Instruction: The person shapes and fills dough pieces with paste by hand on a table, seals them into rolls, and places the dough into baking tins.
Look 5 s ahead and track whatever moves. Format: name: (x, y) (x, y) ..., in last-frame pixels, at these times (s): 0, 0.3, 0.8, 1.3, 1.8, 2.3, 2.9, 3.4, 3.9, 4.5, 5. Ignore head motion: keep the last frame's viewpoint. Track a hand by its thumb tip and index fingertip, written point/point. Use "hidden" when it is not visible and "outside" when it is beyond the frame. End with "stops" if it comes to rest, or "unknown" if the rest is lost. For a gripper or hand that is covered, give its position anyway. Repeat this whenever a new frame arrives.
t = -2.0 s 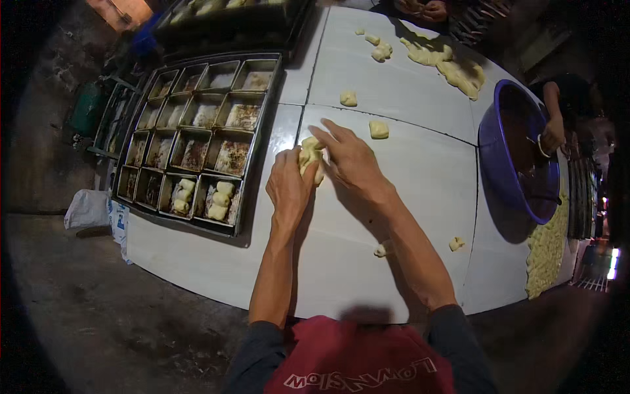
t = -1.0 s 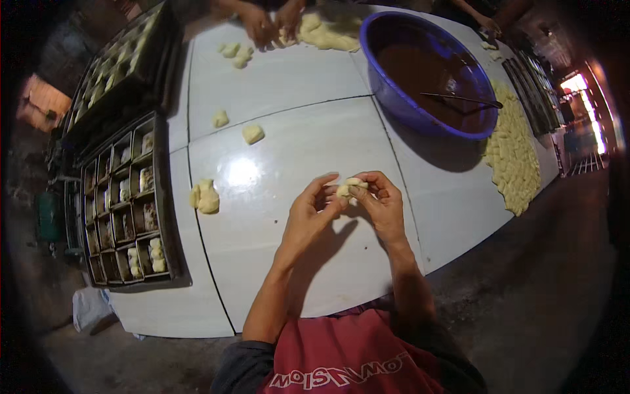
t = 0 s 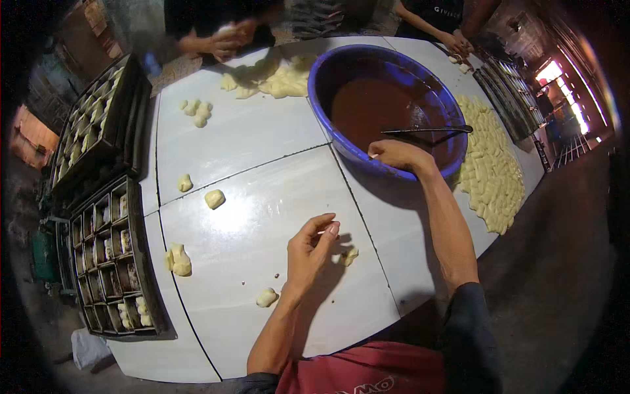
pale dough piece: (377, 156) (378, 160) (290, 242) (249, 272) (239, 283) (254, 289) (264, 299) stops
pale dough piece: (182, 267) (182, 267) (182, 267) (182, 267) (182, 267) (182, 267) (182, 267) (212, 268) (253, 268) (331, 268) (376, 147)
left hand: (334, 227)/(331, 217) (349, 210)/(353, 202) (276, 241)/(282, 235) (239, 257)/(249, 251) (239, 277)/(243, 266) (246, 282)/(251, 272) (274, 311)/(254, 286) (179, 249)/(182, 242) (247, 275)/(240, 262) (350, 274)/(326, 224) (336, 239)/(331, 225)
right hand: (369, 159)/(372, 157) (371, 139)/(371, 142) (288, 260)/(285, 231) (257, 273)/(253, 263) (238, 271)/(245, 267) (258, 287)/(256, 278) (267, 295)/(270, 287) (190, 266)/(185, 259) (260, 264)/(256, 253) (341, 257)/(339, 243) (372, 149)/(376, 145)

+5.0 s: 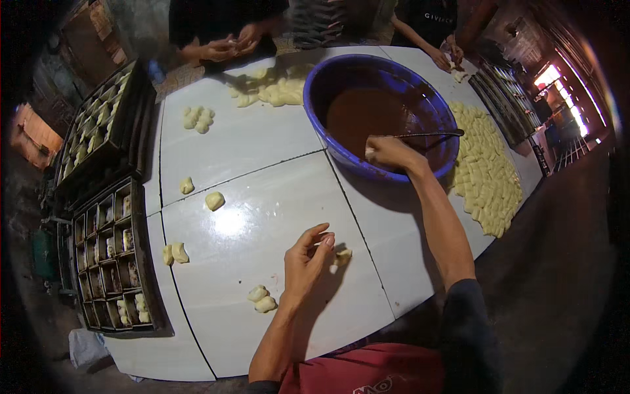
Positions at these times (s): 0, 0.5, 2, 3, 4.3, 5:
pale dough piece: (370, 153) (371, 163) (244, 269) (246, 288) hidden (104, 309)
left hand: (330, 239)/(326, 227) (347, 215)/(350, 206) (246, 265)/(250, 258) (280, 314)/(240, 293) (118, 325)/(95, 307) (130, 320)/(114, 308)
right hand: (367, 154)/(371, 150) (369, 137)/(369, 140) (252, 269)/(250, 258) (256, 275)/(254, 272) (110, 306)/(113, 304) (190, 258)/(192, 241)

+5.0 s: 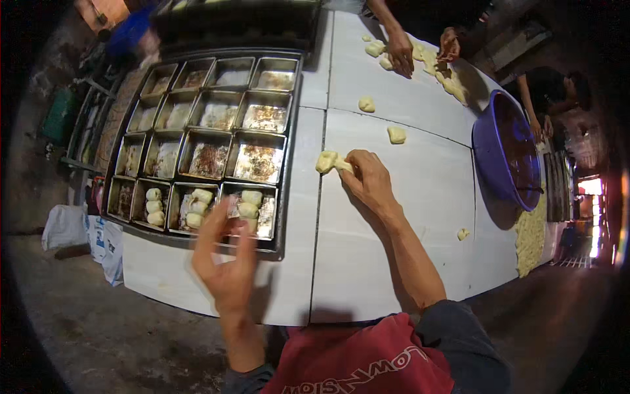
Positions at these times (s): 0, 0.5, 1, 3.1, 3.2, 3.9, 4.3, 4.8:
pale dough piece: (344, 165) (423, 232) (490, 235) (454, 216) (453, 217) (452, 227) (443, 233) (432, 243)
left hand: (247, 225)/(226, 198) (417, 228)/(412, 223) (496, 234)/(493, 206) (457, 206)/(448, 200) (456, 206)/(447, 201) (448, 227)/(447, 220) (433, 228)/(428, 226) (341, 170)/(321, 155)
right hand: (342, 175)/(350, 158) (423, 243)/(422, 215) (481, 238)/(484, 227) (455, 213)/(449, 209) (454, 214)/(448, 210) (450, 219)/(451, 221) (441, 222)/(436, 218) (433, 247)/(435, 234)

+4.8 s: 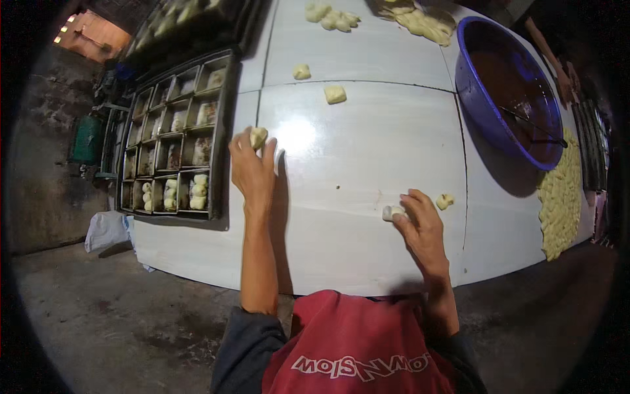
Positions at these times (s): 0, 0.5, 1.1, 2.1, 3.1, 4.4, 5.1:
pale dough piece: (258, 138) (384, 184) (454, 192) (505, 123) (437, 172) (394, 202) (393, 200)
left hand: (274, 142)/(255, 132) (382, 180)/(370, 150) (446, 183)/(440, 155) (460, 176)/(456, 166) (439, 152)/(433, 148) (378, 183)/(375, 177) (398, 192)/(391, 167)
right hand: (399, 218)/(402, 202) (389, 183)/(387, 165) (456, 190)/(459, 182) (499, 118)/(497, 122) (440, 164)/(434, 157) (403, 202)/(402, 193) (449, 214)/(450, 205)

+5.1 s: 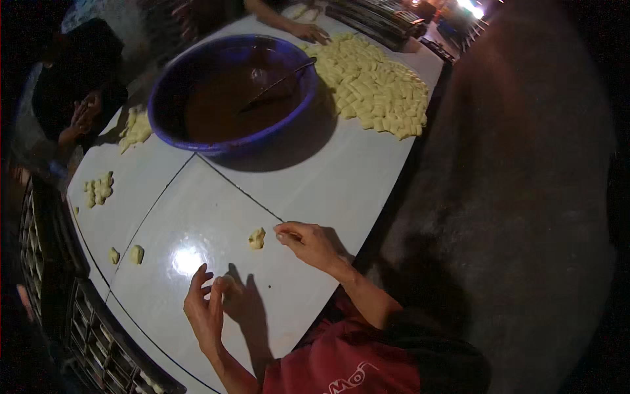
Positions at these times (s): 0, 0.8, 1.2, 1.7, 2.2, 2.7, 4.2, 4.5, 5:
clump of dough pieces: hidden (386, 131) (394, 129) (389, 154) (183, 198) (176, 210) stops
clump of dough pieces: hidden (415, 116) (415, 116) (415, 116) (415, 116) (415, 116) (415, 116) (409, 118) (414, 147)
left hand: (220, 279)/(204, 265) (392, 127)/(355, 129) (397, 126)/(368, 124) (377, 157)/(363, 150) (170, 210)/(149, 194) (166, 235)/(141, 241) (405, 147)/(395, 137) (406, 130)/(397, 128) (410, 141)/(400, 142)
right hand: (281, 238)/(277, 228) (403, 128)/(410, 127) (396, 124)/(398, 127) (392, 165)/(382, 162) (192, 200)/(185, 199) (206, 187)/(207, 163) (404, 113)/(418, 110) (412, 117)/(415, 114) (418, 156)/(418, 148)

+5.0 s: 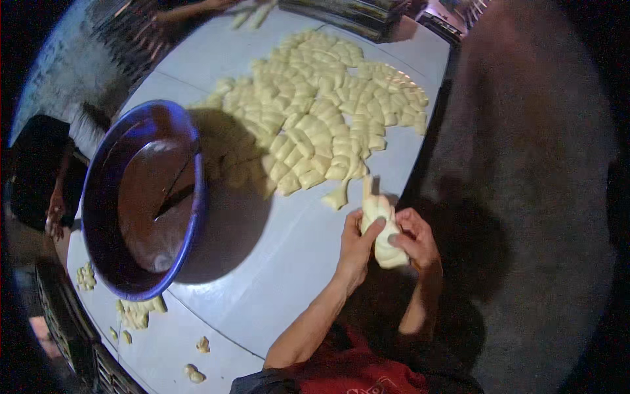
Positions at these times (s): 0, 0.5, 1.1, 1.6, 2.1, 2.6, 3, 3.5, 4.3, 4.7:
clump of dough pieces: (384, 231) (175, 350) (153, 361) stops
pale dough piece: hidden hidden (161, 349) (162, 351) (172, 332) (184, 337) (185, 345) (171, 232) (160, 290) (174, 320)
left hand: (380, 220)/(371, 212) (172, 354)/(160, 343) (171, 392)/(165, 392) (168, 358)/(152, 347) (161, 352)/(143, 346) (180, 348)/(178, 339) (184, 357)/(159, 320) (190, 323)/(187, 309) (167, 309)/(178, 285) (172, 327)/(176, 315)
right hand: (392, 238)/(394, 224) (186, 362)/(178, 343) (157, 350)/(152, 333) (162, 353)/(160, 346) (170, 331)/(168, 322) (183, 340)/(180, 326) (182, 344)/(178, 328) (158, 235)/(165, 226) (139, 274)/(145, 273) (183, 334)/(162, 316)

